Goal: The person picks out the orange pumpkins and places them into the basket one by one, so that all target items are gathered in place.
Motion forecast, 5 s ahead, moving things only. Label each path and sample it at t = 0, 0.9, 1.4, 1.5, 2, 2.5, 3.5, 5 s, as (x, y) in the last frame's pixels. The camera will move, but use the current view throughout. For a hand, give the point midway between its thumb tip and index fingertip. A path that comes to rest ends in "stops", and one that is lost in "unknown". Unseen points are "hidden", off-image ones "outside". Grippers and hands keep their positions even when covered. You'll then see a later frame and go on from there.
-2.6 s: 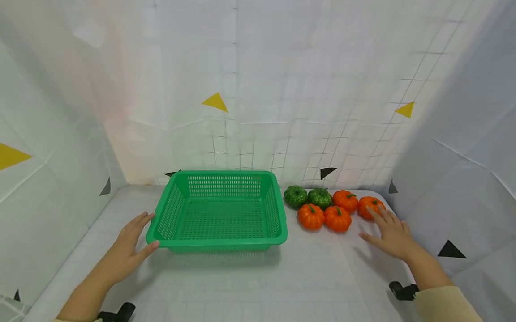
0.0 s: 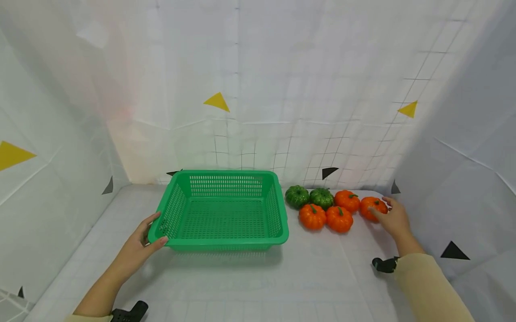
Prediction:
orange pumpkin: (373, 209) (373, 210) (374, 212) (375, 212) (374, 213) (371, 214) (349, 209) (270, 202)
right hand: (382, 203) (382, 204) (383, 207) (384, 207) (382, 208) (377, 209) (355, 201) (275, 197)

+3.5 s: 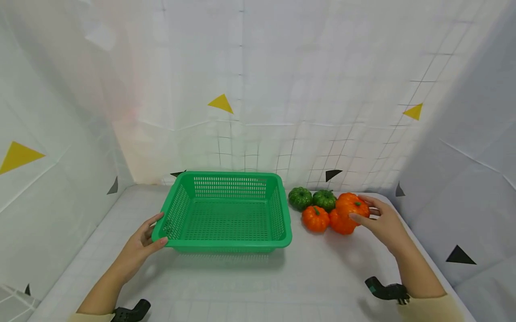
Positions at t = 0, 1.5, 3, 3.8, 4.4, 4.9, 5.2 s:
orange pumpkin: (352, 211) (273, 204) (211, 210) (197, 223) (200, 227) (197, 228) (196, 229)
right hand: (358, 204) (278, 199) (213, 206) (198, 217) (201, 223) stops

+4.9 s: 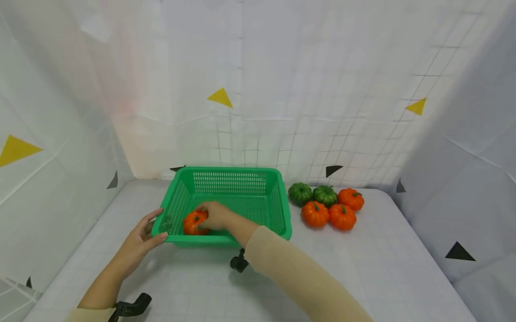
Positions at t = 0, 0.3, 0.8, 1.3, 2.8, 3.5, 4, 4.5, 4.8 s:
right hand: (201, 220) (200, 220) (200, 221) (200, 215) (266, 201) (312, 196) (339, 199) (350, 205) (351, 209)

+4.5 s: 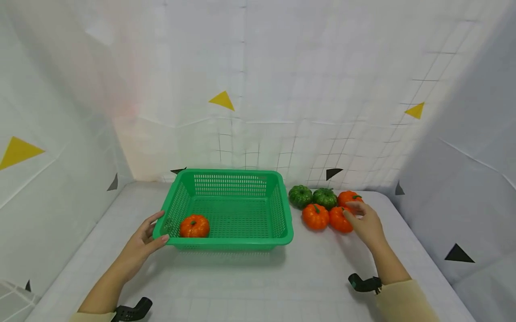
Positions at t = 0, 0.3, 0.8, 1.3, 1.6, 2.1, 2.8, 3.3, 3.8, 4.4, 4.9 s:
orange pumpkin: (342, 220) (342, 220) (342, 219) (342, 220) (342, 219) (343, 219) (345, 216) (339, 215) (328, 207) (302, 199) (280, 195)
right hand: (350, 207) (352, 211) (350, 214) (351, 216) (350, 216) (352, 217) (354, 214) (348, 212) (336, 204) (312, 195) (289, 191)

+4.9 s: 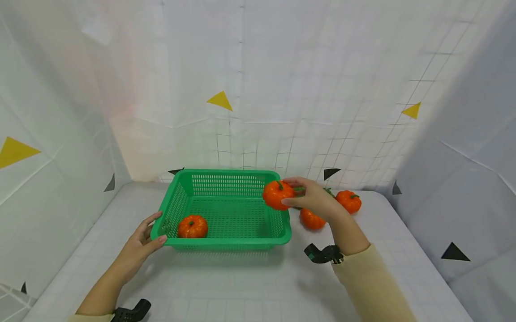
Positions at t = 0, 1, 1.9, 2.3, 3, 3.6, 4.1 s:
orange pumpkin: (278, 195) (245, 193) (233, 198) (230, 204) (224, 206) (217, 206) (215, 206)
right hand: (287, 191) (251, 188) (237, 193) (234, 200) (230, 201) (225, 202) (224, 201)

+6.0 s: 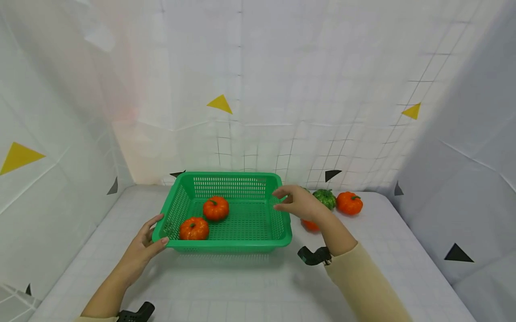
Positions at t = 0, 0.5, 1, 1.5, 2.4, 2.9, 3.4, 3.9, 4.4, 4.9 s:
right hand: (278, 202) (296, 204) (312, 209) (324, 213) stops

